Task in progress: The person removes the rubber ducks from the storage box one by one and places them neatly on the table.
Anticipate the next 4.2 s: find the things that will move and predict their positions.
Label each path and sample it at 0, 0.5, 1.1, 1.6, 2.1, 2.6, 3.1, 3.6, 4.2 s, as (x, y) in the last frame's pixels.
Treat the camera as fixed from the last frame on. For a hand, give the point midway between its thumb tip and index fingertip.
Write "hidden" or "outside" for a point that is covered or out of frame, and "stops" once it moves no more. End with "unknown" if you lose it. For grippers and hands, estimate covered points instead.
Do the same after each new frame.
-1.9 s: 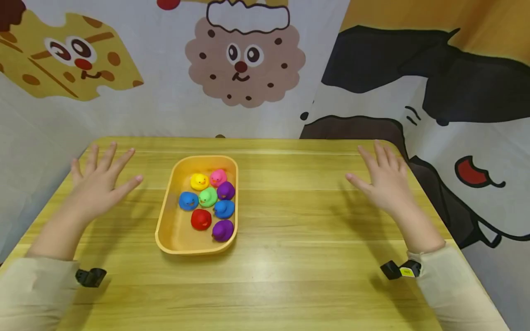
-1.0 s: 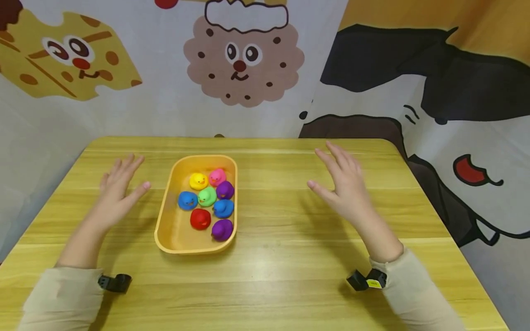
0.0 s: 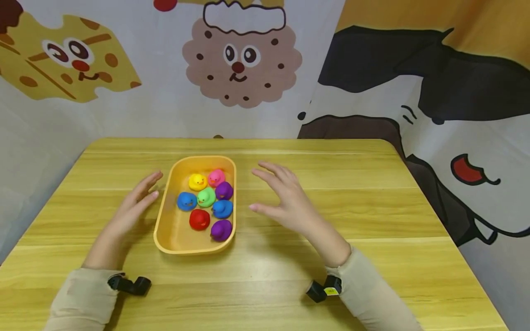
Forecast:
left hand: (158, 182) (161, 187) (164, 191) stops
right hand: (252, 189) (227, 198) (205, 210) (200, 210) (198, 215) (198, 220) (199, 220) (198, 216) (197, 210)

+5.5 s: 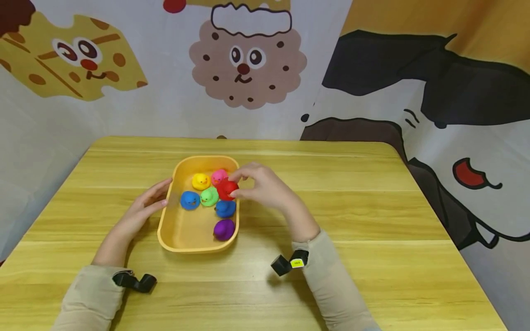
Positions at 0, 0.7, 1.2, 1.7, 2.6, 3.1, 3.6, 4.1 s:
red rubber duck: (228, 190) (258, 176) (265, 177) (265, 179) stops
right hand: (230, 189) (260, 175) (267, 175) (268, 178) (266, 182) (265, 179) (255, 175) (239, 187)

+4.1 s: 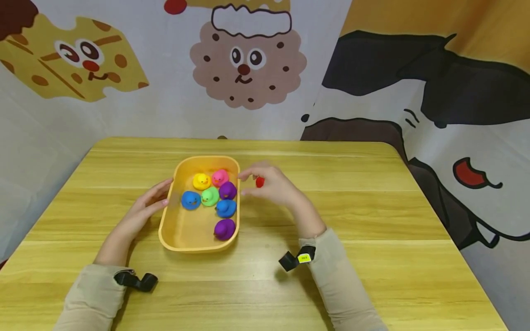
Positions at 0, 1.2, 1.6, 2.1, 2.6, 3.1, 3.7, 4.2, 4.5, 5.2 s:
purple rubber duck: (224, 230) (224, 230) (224, 230) (224, 229) (223, 230) (220, 225) (216, 219) (219, 208) (222, 203) (245, 187)
right hand: (239, 187) (217, 222) (218, 228) (219, 231) (219, 232) (216, 226) (212, 219) (217, 210) (221, 206) (245, 188)

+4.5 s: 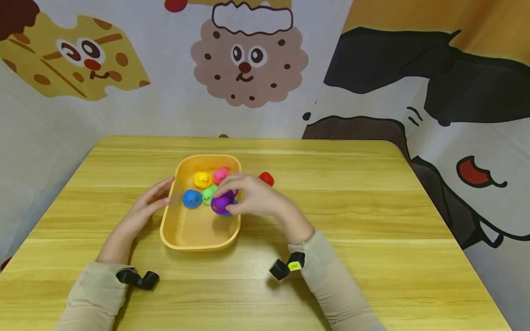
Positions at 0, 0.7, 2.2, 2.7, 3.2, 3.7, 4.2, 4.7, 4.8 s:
purple rubber duck: (223, 202) (246, 186) (275, 176) (280, 176) (284, 176) (284, 179) stops
right hand: (222, 205) (245, 187) (278, 178) (283, 178) (286, 179) stops

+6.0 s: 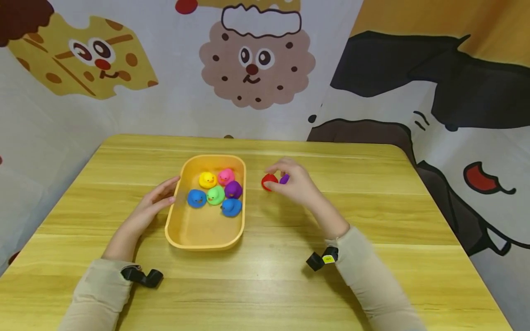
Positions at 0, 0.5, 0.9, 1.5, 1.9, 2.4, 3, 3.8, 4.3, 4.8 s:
blue rubber duck: (232, 208) (232, 208) (232, 208) (232, 208) (231, 206) (230, 206) (229, 206) (225, 196) (232, 190) (242, 185)
right hand: (266, 179) (246, 190) (234, 201) (227, 205) (226, 207) (227, 208) (227, 206) (224, 196) (233, 188) (245, 184)

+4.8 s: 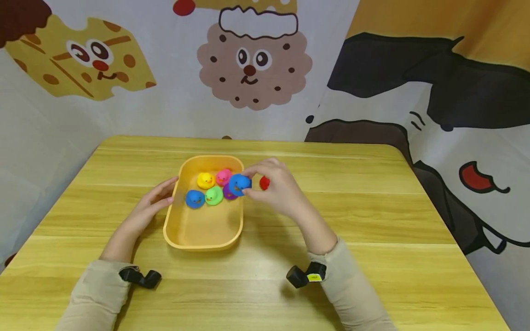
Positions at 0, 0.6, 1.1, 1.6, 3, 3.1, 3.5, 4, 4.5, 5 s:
blue rubber duck: (240, 185) (261, 177) (278, 174) (292, 174) (305, 182) stops
right hand: (243, 184) (265, 176) (282, 173) (295, 174) (307, 180) (307, 181) (308, 183) (308, 184) (308, 184) (305, 176)

